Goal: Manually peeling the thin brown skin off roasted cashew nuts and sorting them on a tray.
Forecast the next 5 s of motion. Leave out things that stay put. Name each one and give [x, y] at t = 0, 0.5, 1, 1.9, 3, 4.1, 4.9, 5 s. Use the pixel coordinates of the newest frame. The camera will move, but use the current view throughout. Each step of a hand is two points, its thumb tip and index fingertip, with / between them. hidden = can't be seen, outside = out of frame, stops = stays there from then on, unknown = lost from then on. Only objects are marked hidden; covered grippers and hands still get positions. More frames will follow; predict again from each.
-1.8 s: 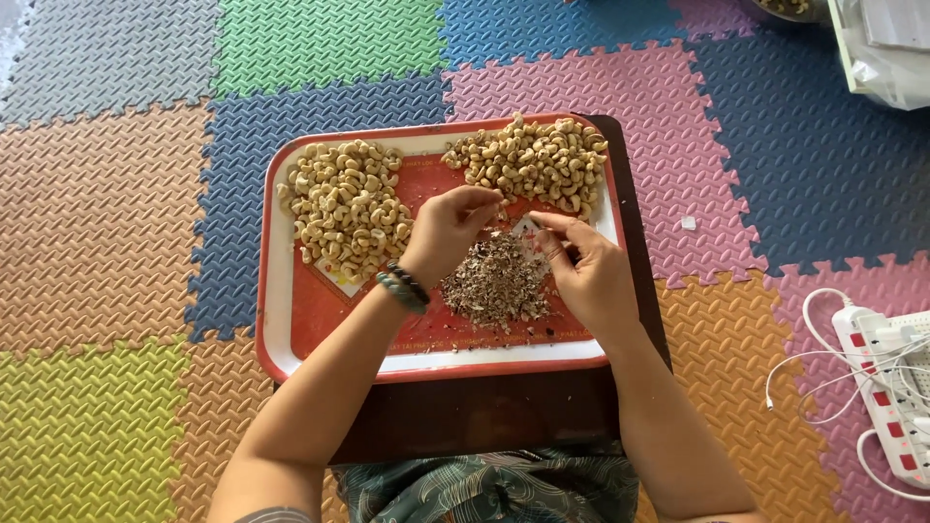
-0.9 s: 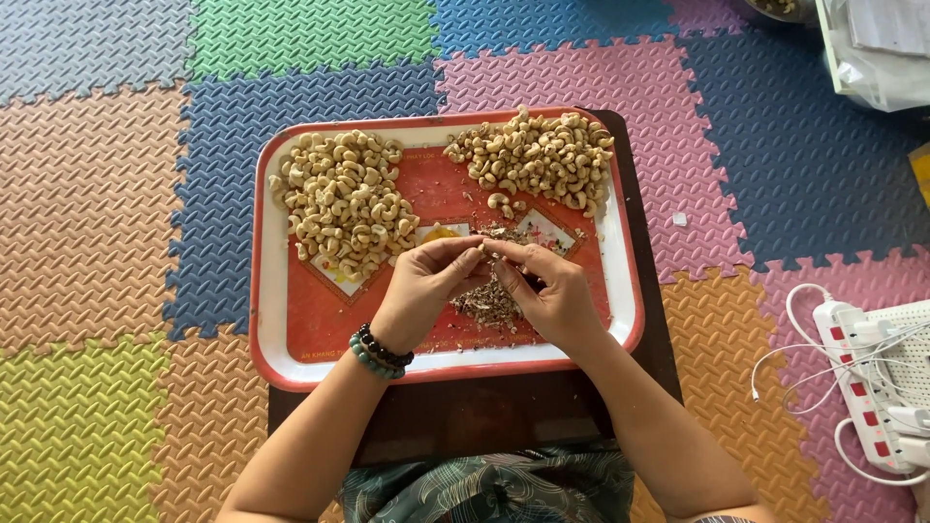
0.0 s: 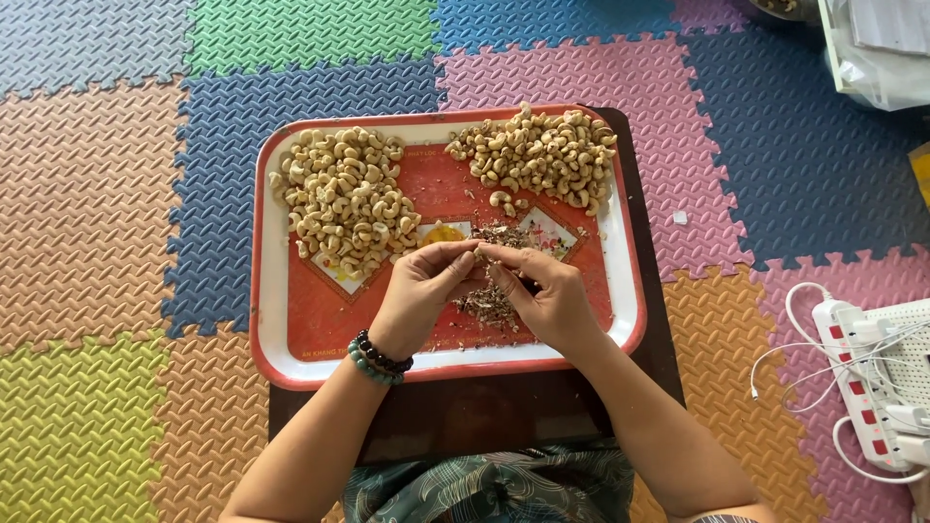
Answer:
small dark-handled peeling knife: [526, 280] [527, 282] [527, 282] [527, 282] [554, 268] [589, 255] [542, 275] [538, 278]
cashew nut: [498, 198] [498, 198] [498, 198] [498, 198] [498, 198] [508, 199] [488, 243] [487, 247]
left hand: [467, 256]/[475, 244] [466, 253]/[475, 242] [470, 258]/[475, 245] [470, 258]/[480, 244] [380, 202]/[374, 184] [486, 206]/[499, 197] [470, 249]/[479, 233] [473, 252]/[483, 234]
right hand: [484, 265]/[477, 243] [493, 265]/[480, 247] [494, 265]/[480, 249] [489, 265]/[478, 247] [529, 247]/[515, 232] [563, 231]/[554, 211] [510, 262]/[499, 244] [504, 264]/[492, 248]

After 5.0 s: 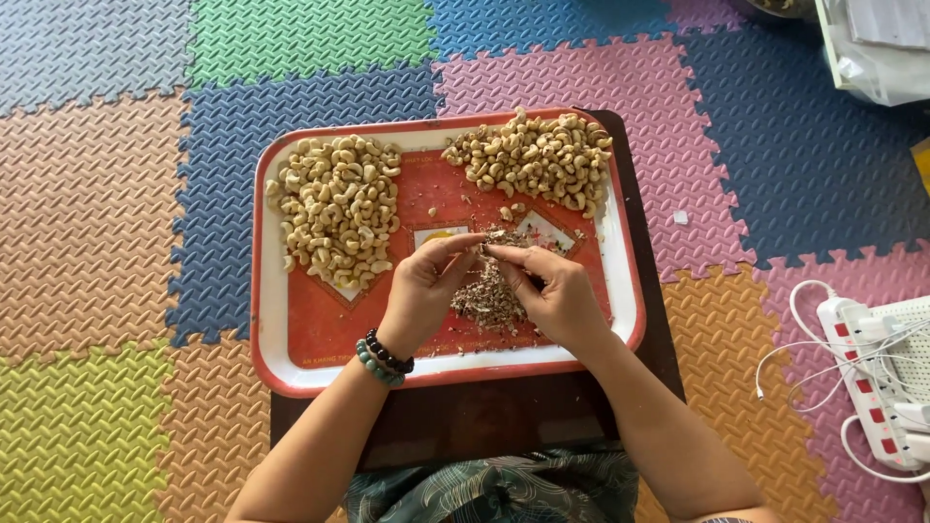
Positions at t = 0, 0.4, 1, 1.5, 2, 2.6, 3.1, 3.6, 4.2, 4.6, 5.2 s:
left hand: [467, 253]/[478, 235] [467, 257]/[476, 236] [466, 261]/[475, 241] [465, 251]/[472, 231] [482, 270]/[479, 232] [481, 270]/[483, 247] [477, 266]/[479, 235] stops
right hand: [498, 264]/[486, 249] [490, 273]/[480, 260] [494, 277]/[484, 267] [502, 261]/[492, 242] [491, 271]/[486, 243] [494, 272]/[477, 247] [492, 275]/[481, 248] [496, 272]/[482, 258] [496, 272]/[481, 257] [503, 267]/[489, 251] [498, 265]/[486, 250]

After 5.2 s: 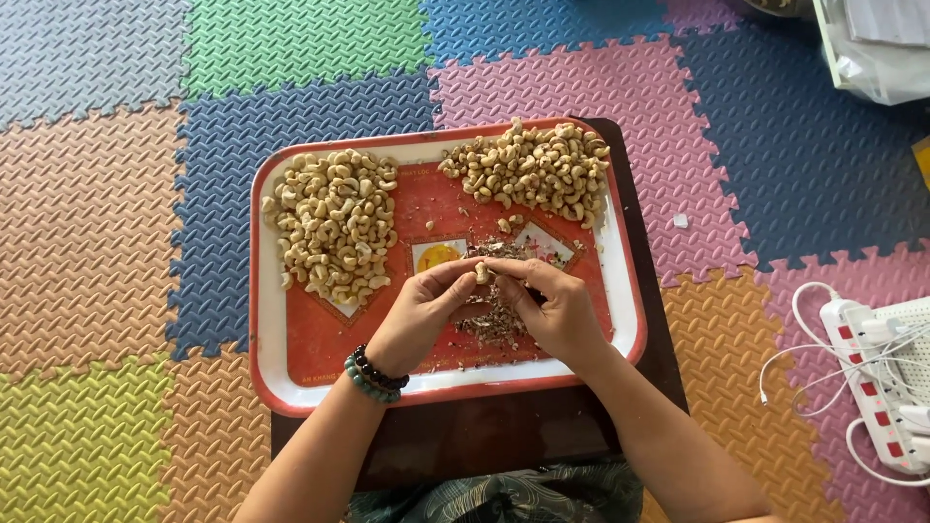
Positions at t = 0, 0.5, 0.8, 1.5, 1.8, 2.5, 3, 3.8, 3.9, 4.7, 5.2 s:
left hand: [467, 277]/[483, 260] [467, 272]/[488, 261] [461, 267]/[486, 257] [463, 269]/[488, 265] [461, 266]/[477, 256] [476, 286]/[475, 258] [476, 289]/[478, 254] [483, 291]/[479, 261] [479, 284]/[477, 259] stops

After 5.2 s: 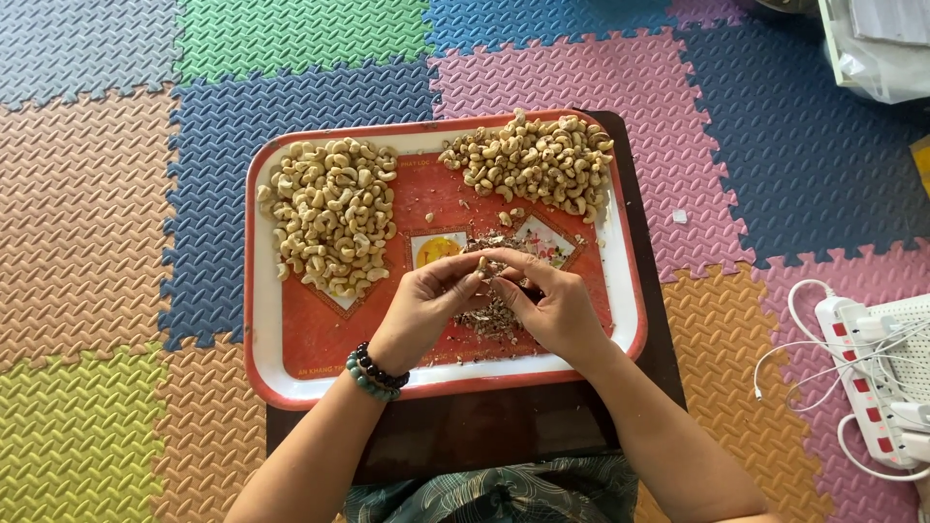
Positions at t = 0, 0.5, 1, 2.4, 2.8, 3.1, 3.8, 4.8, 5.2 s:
right hand: [491, 284]/[486, 253] [488, 285]/[486, 254] [501, 279]/[482, 260] [489, 285]/[483, 262] [492, 281]/[481, 270] [489, 281]/[482, 261] [496, 275]/[488, 260] [492, 278]/[485, 248] [491, 281]/[482, 272]

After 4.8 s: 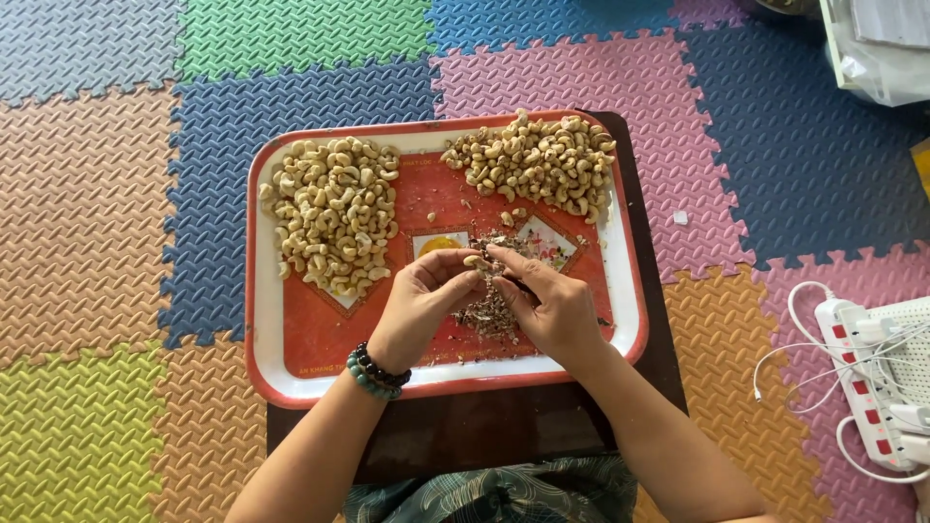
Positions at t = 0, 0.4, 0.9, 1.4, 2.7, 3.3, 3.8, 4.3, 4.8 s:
right hand: [493, 277]/[486, 246] [491, 279]/[483, 270] [498, 277]/[486, 261] [495, 278]/[484, 268] [496, 274]/[483, 265] [496, 275]/[483, 256] [495, 278]/[481, 265] [491, 278]/[481, 256] [492, 269]/[480, 254]

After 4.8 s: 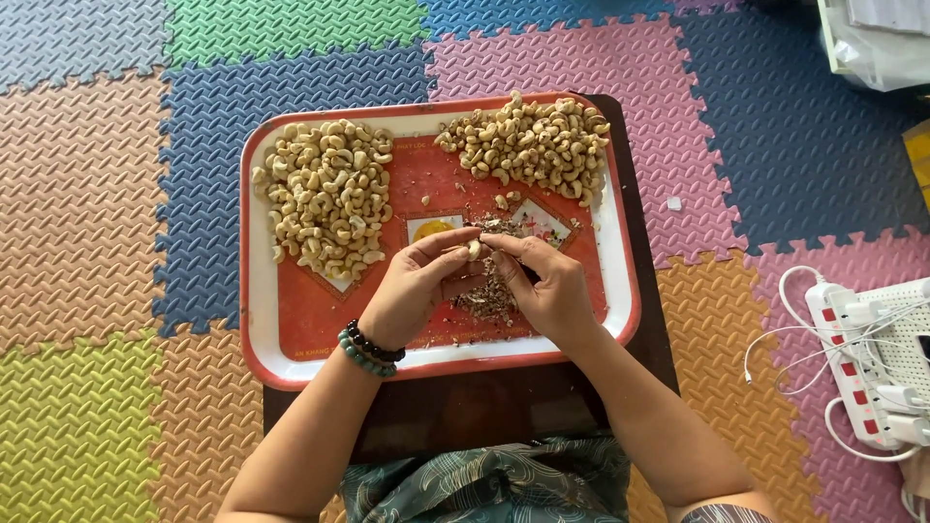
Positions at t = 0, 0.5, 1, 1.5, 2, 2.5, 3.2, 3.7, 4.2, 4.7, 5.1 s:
left hand: [466, 250]/[474, 229] [469, 255]/[475, 228] [468, 254]/[472, 226] [467, 256]/[471, 229] [473, 264]/[473, 231] [478, 267]/[471, 239] [471, 256]/[463, 224] [469, 255]/[462, 226] [465, 249]/[463, 223] [465, 256]/[469, 226] [471, 264]/[477, 225]

